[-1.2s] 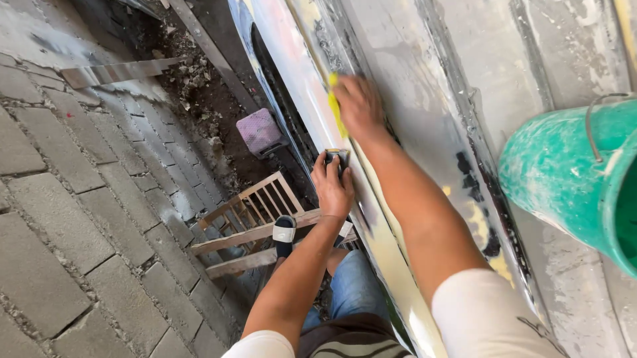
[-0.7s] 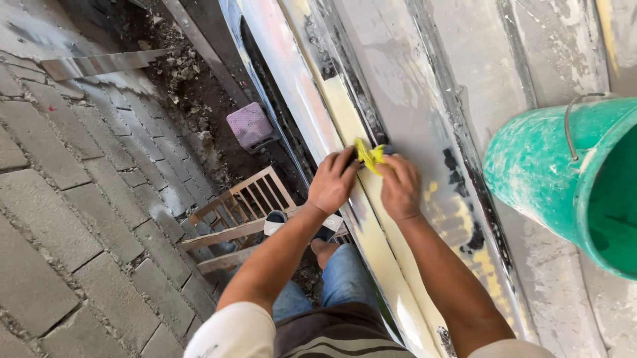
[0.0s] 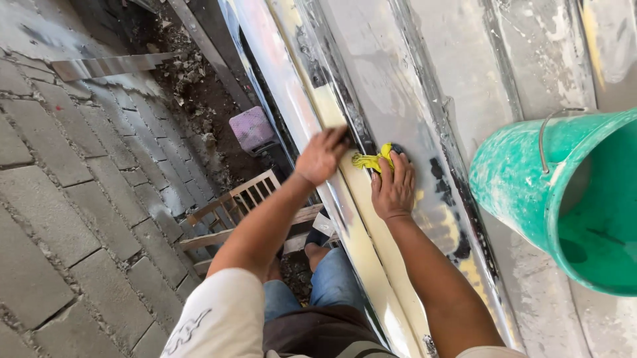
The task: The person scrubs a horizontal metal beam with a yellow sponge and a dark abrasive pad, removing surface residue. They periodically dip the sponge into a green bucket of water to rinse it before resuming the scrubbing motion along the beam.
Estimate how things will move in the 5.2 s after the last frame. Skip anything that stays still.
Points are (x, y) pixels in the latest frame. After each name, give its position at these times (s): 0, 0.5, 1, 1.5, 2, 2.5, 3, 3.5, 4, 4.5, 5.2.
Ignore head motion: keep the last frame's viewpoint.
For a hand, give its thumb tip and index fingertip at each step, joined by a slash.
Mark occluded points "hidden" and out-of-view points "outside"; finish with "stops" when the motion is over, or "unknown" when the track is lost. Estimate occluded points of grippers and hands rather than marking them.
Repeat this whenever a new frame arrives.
yellow sponge: (374, 160) (362, 161) (356, 182) (355, 184) (353, 183) stops
dark abrasive pad: (341, 137) (349, 153) (349, 154) (348, 154) (347, 153) (346, 146) (322, 120) (305, 75) (301, 77) (306, 77) (329, 132)
left hand: (340, 146)/(345, 136) (348, 162)/(352, 154) (345, 162)/(347, 149) (344, 160)/(349, 149) (345, 161)/(349, 149) (343, 149)/(347, 141) (324, 126)/(325, 120) (305, 92)/(306, 82) (308, 96)/(304, 92) (319, 97)/(311, 90) (334, 140)/(338, 135)
right hand: (375, 176)/(382, 159) (366, 178)/(361, 166) (356, 199)/(354, 183) stops

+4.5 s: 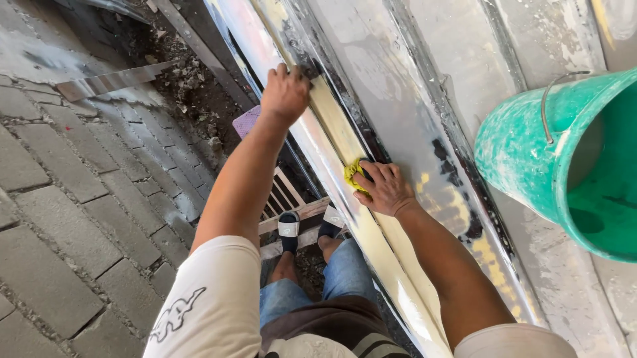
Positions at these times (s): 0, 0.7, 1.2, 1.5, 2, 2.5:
dark abrasive pad: (300, 75) (327, 128) (331, 131) (301, 86) (306, 82) (322, 83)
left hand: (314, 94)/(307, 87) (332, 136)/(336, 130) (334, 138)/(333, 131) (314, 104)/(312, 98) (318, 105)/(317, 98) (331, 109)/(333, 101)

